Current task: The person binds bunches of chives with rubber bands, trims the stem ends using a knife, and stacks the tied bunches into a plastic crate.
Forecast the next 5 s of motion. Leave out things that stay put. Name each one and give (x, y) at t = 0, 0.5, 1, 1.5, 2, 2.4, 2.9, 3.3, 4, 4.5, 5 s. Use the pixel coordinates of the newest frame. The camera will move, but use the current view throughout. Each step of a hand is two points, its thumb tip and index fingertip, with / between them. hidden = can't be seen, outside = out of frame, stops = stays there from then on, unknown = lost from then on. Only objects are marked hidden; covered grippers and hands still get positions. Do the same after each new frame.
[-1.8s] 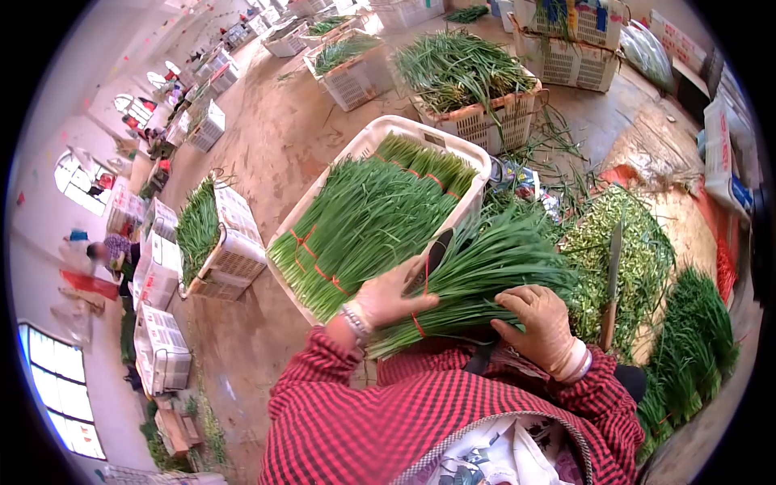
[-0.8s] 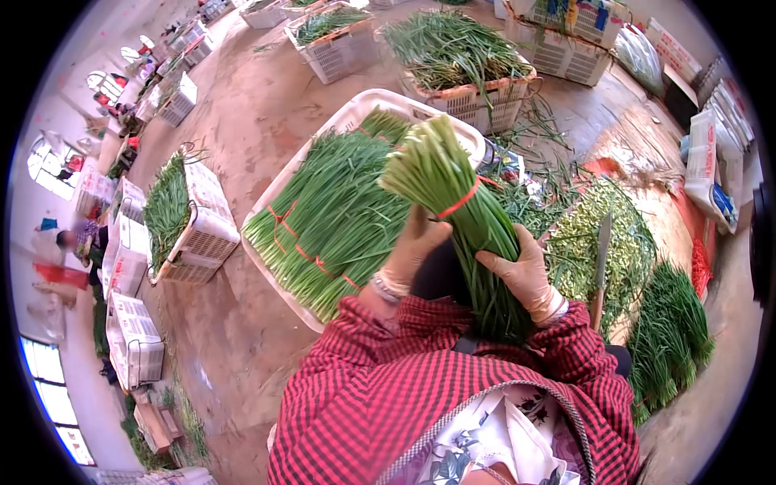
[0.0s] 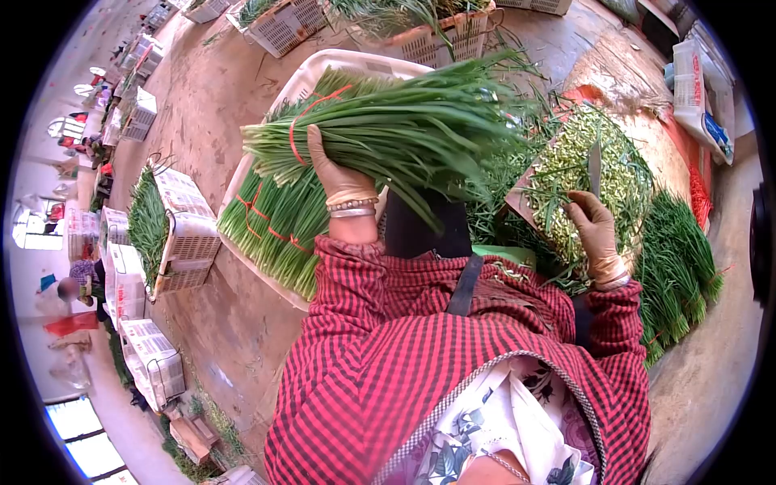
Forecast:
tied bunch of chives: (382, 127) (389, 137) (503, 179) (503, 186) (482, 184) (498, 187) (504, 197) (510, 200) (512, 203) stops
left hand: (309, 124)/(340, 104) (322, 131)/(353, 115) (524, 197)/(508, 158) (483, 137)/(494, 123) (409, 135)/(475, 126) (502, 169)/(491, 143) (506, 187)/(495, 157) (518, 195)/(502, 156) (518, 196)/(510, 164) (516, 200)/(517, 172) (520, 197)/(514, 164)
right hand: (569, 205)/(567, 194) (589, 194)/(586, 178) (495, 167)/(492, 127) (491, 179)/(516, 122) (496, 224)/(490, 193) (539, 163)/(541, 135) (520, 144)/(526, 135) (536, 135)/(535, 135) (538, 143)/(541, 115) (602, 76)/(603, 65) (523, 128)/(539, 113)

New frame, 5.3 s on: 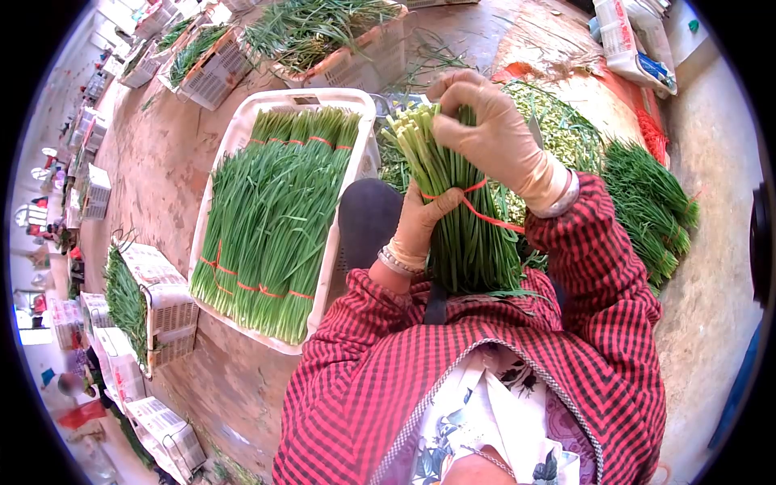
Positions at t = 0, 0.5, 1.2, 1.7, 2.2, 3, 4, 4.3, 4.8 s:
tied bunch of chives: (458, 206) (435, 205) (380, 168) (143, 239) (297, 195) (314, 156) (337, 161) (338, 161) (334, 153)
left hand: (457, 193)/(449, 163) (367, 172)/(417, 145) (443, 186)/(425, 151) (174, 199)/(142, 182) (317, 194)/(289, 185) (348, 131)/(299, 119) (334, 126)/(328, 128) (336, 129)/(329, 127) (334, 122)/(327, 122)
right hand: (434, 124)/(443, 116) (574, 40)/(588, 22) (423, 192)/(422, 130) (424, 185)/(407, 152) (446, 221)/(438, 207) (430, 216)/(427, 206) (397, 145)/(391, 140) (337, 120)/(349, 118) (344, 119)/(351, 116)

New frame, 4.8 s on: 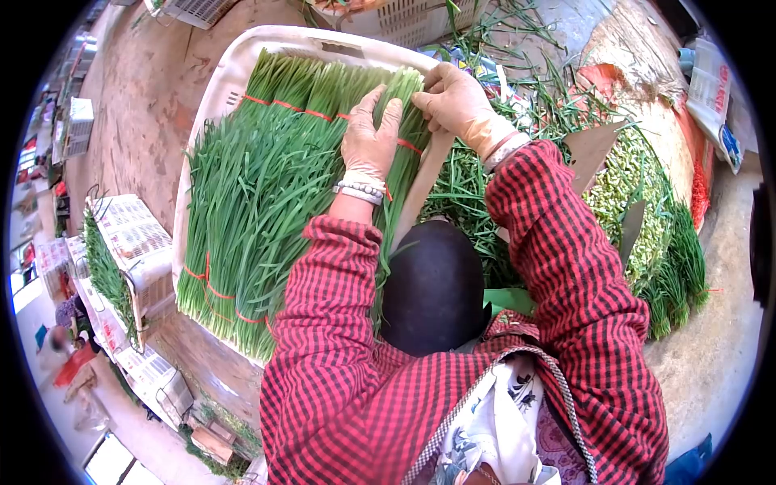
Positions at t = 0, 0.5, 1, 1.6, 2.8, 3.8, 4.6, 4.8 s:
tied bunch of chives: (398, 170) (365, 198) hidden hidden (365, 150) stops
tied bunch of chives: hidden (617, 323) (617, 323) (618, 336) (622, 358) (557, 247) (551, 240) (540, 247)
wooden-handled knife: (629, 233) (629, 233) (629, 233) (629, 233) (629, 233) (653, 322) (637, 302) (633, 305)
left hand: (398, 100)/(380, 90) (413, 121)/(377, 75) (556, 165)/(538, 110) (585, 222)/(554, 216) (681, 364)/(697, 308) (596, 268)/(630, 220) (595, 262)/(603, 232) (591, 261)/(601, 241)
right hand: (414, 99)/(424, 93) (468, 114)/(458, 90) (593, 359)/(591, 358) (607, 331)/(597, 339) (599, 367)/(612, 340) (620, 339)/(629, 328) (610, 332)/(618, 324) (610, 336)/(616, 329)

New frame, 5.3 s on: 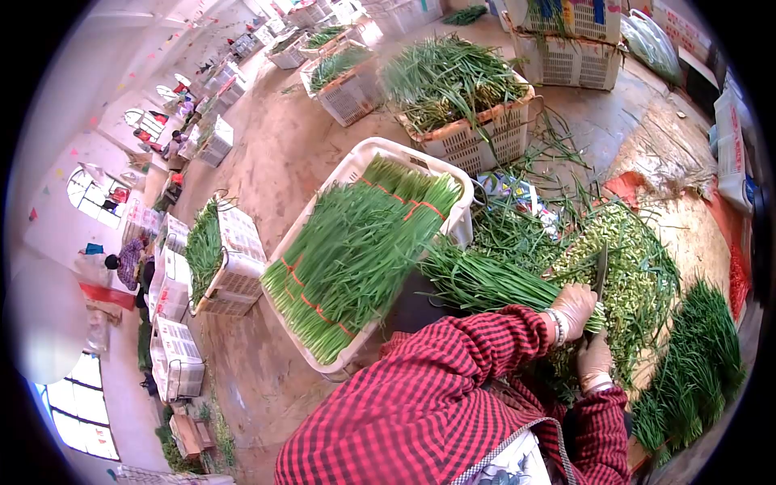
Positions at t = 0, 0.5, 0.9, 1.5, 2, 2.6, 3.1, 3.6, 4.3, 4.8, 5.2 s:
tied bunch of chives: (509, 286) (514, 275) (589, 315) (527, 303) (504, 266) (568, 312) (551, 327) (559, 336) (574, 331) (553, 327) (552, 333)
wooden-handled knife: (598, 297) (596, 400) stops
left hand: (577, 325)/(583, 303) (546, 331)/(577, 314) (544, 336)/(547, 324) (511, 278)/(539, 289) (490, 253)/(512, 253) (559, 309)/(559, 293) (538, 289)/(550, 292) (559, 322)/(565, 310) (583, 317)/(586, 296) (558, 294)/(570, 297) (553, 300)/(567, 309)
right hand: (585, 339)/(597, 332) (600, 348)/(632, 318) (578, 360)/(580, 339) (542, 356)/(538, 349) (559, 373)/(580, 345) (579, 307)/(605, 285) (634, 336)/(626, 331) (579, 343)/(592, 329) (540, 356)/(567, 328) (549, 354)/(561, 319) (619, 338)/(619, 332)

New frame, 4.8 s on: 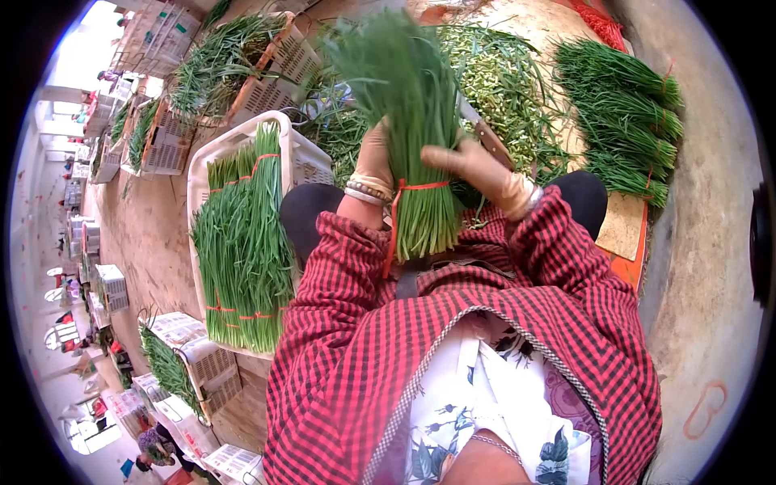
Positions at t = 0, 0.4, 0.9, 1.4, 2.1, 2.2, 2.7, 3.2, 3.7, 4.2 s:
tied bunch of chives: (415, 139) (425, 148) (414, 155) (419, 157) (434, 140) stops
left hand: (391, 110)/(411, 108) (394, 120)/(417, 118) (389, 123)/(401, 123) (389, 122)/(401, 119) (418, 119)/(420, 114) (418, 118)/(420, 112) (394, 120)/(423, 118) (407, 120)/(427, 118) stops
right hand: (423, 155)/(420, 130) (490, 101)/(488, 99) (522, 95)/(518, 86) (432, 156)/(439, 149) (480, 83)/(484, 73) (477, 99)/(479, 91) (490, 119)/(490, 114) (445, 54)/(448, 33) (513, 21)/(514, 11) (460, 84)/(456, 75)

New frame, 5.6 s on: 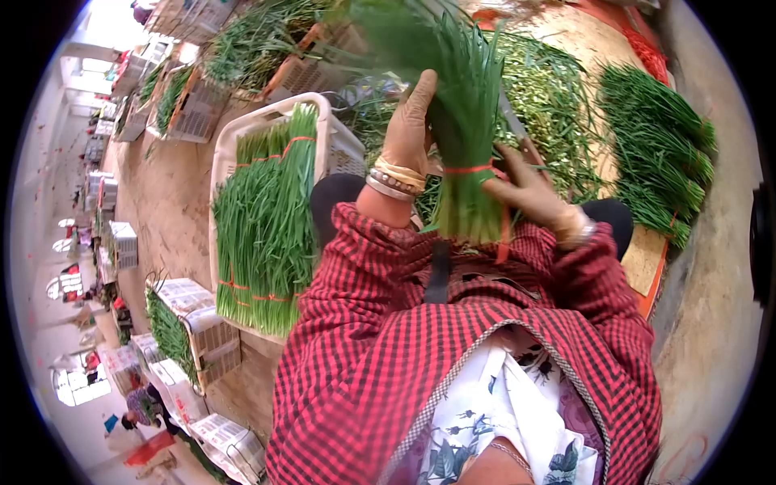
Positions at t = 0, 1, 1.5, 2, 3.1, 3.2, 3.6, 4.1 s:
tied bunch of chives: (463, 127) (463, 152) (449, 154) (446, 149) (467, 157) (462, 150) (480, 136) (443, 149)
left hand: (426, 74)/(444, 76) (416, 113)/(437, 114) (409, 121)/(431, 120) (408, 118)/(431, 117) (421, 119)/(445, 121) (418, 114)/(443, 115) (412, 90)/(430, 90) (412, 122)/(457, 123)
right hand: (484, 180)/(492, 147) (529, 109)/(527, 107) (517, 140)/(514, 128) (471, 190)/(470, 191) (541, 101)/(539, 106) (547, 100)/(538, 105) (498, 163)/(484, 155) (488, 180)/(490, 155)

